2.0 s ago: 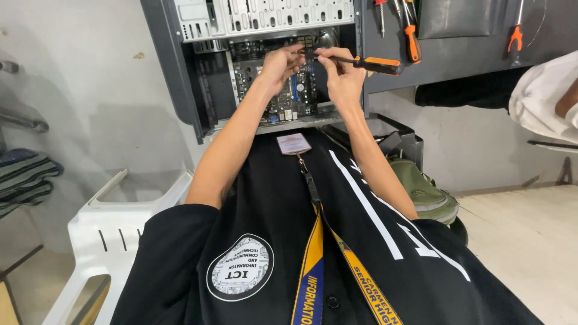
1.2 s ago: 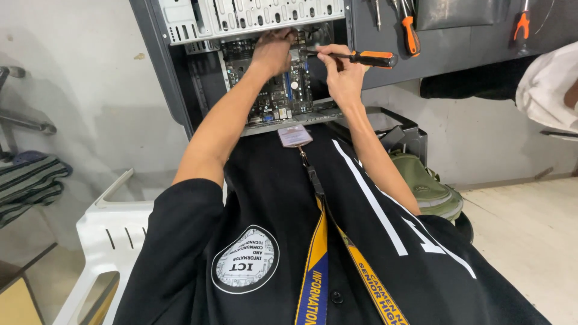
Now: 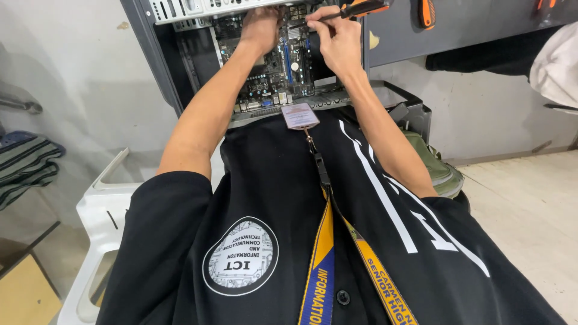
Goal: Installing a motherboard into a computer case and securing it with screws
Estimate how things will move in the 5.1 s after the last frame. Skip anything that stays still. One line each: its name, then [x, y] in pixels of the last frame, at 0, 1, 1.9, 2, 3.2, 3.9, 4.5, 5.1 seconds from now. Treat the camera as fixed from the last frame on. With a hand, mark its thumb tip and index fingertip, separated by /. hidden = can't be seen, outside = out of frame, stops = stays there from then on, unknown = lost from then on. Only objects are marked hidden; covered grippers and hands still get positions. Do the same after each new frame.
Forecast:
long black and orange screwdriver: [352, 10] [350, 11] [356, 21] [354, 23] [334, 12] [316, 16] [312, 15] [317, 13]
left hand: [270, 28]/[276, 31] [276, 30]/[282, 32] [259, 26]/[262, 17] [252, 25]/[260, 15] [246, 29]/[257, 31] [248, 18]/[260, 14] [249, 13]/[260, 17] [258, 16]/[259, 15]
right hand: [316, 19]/[311, 21] [320, 22]/[315, 25] [320, 29]/[318, 31] [321, 29]/[318, 31] [306, 26]/[301, 28] [290, 29]/[298, 34] [285, 32]/[298, 30] [286, 32]/[303, 27]

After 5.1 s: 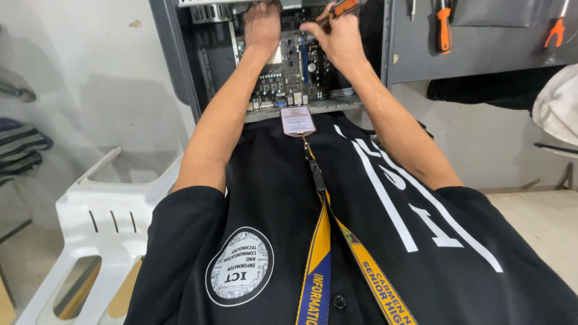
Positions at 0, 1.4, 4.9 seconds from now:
long black and orange screwdriver: [336, 11] [351, 2] [329, 11]
left hand: [273, 14]/[274, 14] [277, 15]/[278, 13] [317, 19]/[327, 28]
right hand: [302, 27]/[320, 24] [329, 18]/[327, 16] [363, 12]/[364, 22]

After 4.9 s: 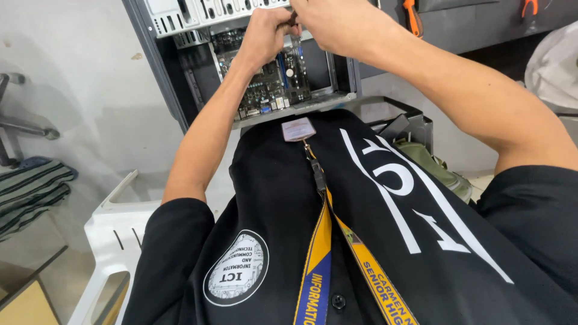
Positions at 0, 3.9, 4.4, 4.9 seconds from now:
long black and orange screwdriver: [294, 17] [296, 21] [303, 23] [352, 23]
left hand: [285, 26]/[295, 33] [279, 36]/[291, 43] [281, 43]/[298, 41] [269, 46]/[291, 48]

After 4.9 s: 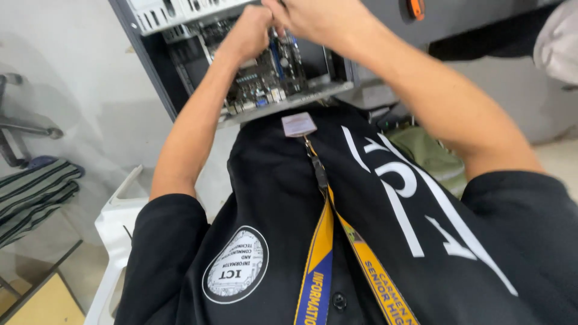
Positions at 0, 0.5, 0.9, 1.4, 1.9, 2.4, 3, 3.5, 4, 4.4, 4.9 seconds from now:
long black and orange screwdriver: [343, 8] [399, 6] [399, 45] [354, 12] [353, 2] [376, 12] hidden hidden hidden hidden hidden
left hand: [259, 36]/[283, 36] [257, 31]/[269, 16] [268, 36]/[273, 18] [270, 31]/[280, 16] [268, 36]/[278, 21] [155, 69]/[114, 78] [356, 15]/outside [397, 50]/[374, 80] [381, 106]/[337, 94] [374, 133]/[330, 77] [133, 41]/[108, 37]

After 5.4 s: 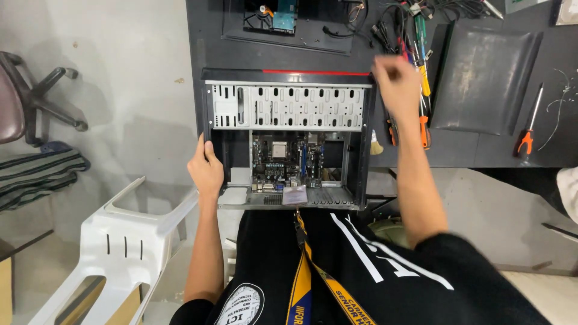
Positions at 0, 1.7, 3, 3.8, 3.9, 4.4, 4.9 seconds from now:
blue-handled paintbrush: [374, 140] hidden hidden [392, 121] [394, 121] hidden hidden
small metal screw: hidden hidden [208, 174] [210, 175] [217, 175] [235, 176] hidden
left hand: [206, 144]/[204, 133] [209, 141]/[204, 135] [206, 174]/[211, 172] [206, 173]/[214, 183] [213, 172]/[219, 180] [233, 175]/[235, 169] [276, 180]/[273, 181]

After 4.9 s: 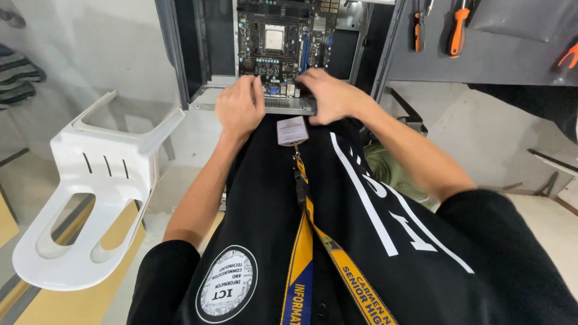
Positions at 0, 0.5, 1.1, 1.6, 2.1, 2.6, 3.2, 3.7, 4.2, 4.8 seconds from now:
long black and orange screwdriver: [418, 23] [418, 23] [418, 23] [418, 23] [418, 23] [418, 23] [418, 23] [418, 19] [516, 118] [459, 130]
motherboard: [284, 47] [285, 46] [284, 48] [284, 46] [283, 47] [284, 43] [284, 43] [294, 55] stops
left hand: [259, 80]/[255, 82] [254, 77]/[252, 83] [253, 79]/[250, 91] [258, 82]/[253, 94] [258, 80]/[253, 93] [260, 76]/[255, 87] [260, 73]/[259, 79] [299, 56]/[299, 48] [303, 34]/[316, 39] [293, 34]/[306, 35]
right hand: [311, 121]/[298, 81] [315, 118]/[292, 86] [263, 15]/outside [255, 11]/outside [256, 9]/[256, 1] [271, 16]/outside [267, 12]/outside [410, 23]/[430, 16] [521, 122]/[524, 115] [484, 132]/[491, 126]

